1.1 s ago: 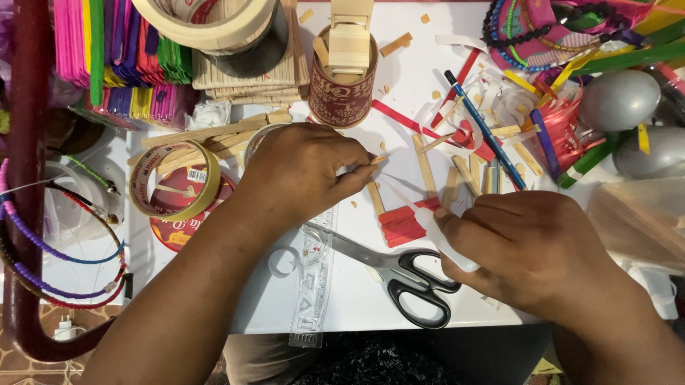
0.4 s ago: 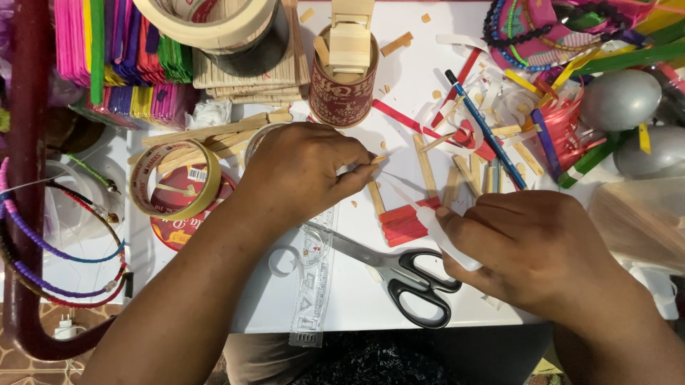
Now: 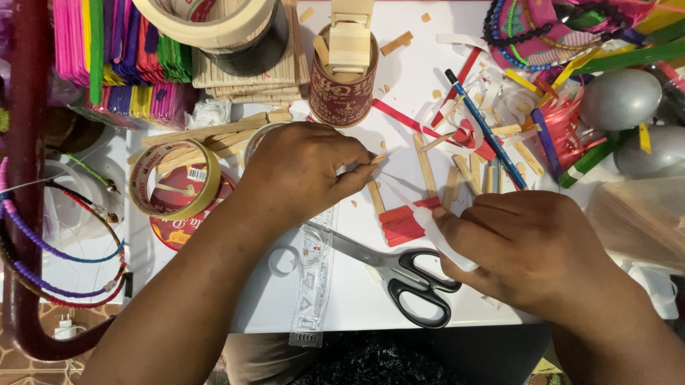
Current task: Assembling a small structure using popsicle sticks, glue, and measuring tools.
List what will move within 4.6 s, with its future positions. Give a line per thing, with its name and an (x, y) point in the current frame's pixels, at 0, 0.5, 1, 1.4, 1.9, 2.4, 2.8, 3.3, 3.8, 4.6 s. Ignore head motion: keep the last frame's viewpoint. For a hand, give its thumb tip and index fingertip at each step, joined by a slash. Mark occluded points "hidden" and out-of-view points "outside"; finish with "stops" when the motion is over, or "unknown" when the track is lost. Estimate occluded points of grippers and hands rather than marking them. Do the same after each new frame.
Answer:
white glue bottle with thin nozzle: (445, 238) (447, 237) (448, 235) (449, 235) (445, 237) (444, 237) (444, 238) (446, 236) (453, 234) (510, 225)
left hand: (372, 166)/(357, 173) (372, 165)/(357, 172) (373, 166)/(357, 173) (372, 165)/(357, 172) (373, 166)/(356, 173) (371, 166)/(356, 173) (374, 165)/(357, 173) (372, 167)/(357, 172) (372, 168)/(357, 171) (369, 216)/(328, 224)
right hand: (436, 243)/(439, 219) (440, 242)/(442, 217) (440, 240)/(457, 228) (440, 242)/(456, 226) (437, 244)/(449, 228) (437, 242)/(440, 223) (437, 244)/(449, 230) (438, 241)/(446, 222) (443, 238)/(452, 218) (509, 239)/(495, 207)

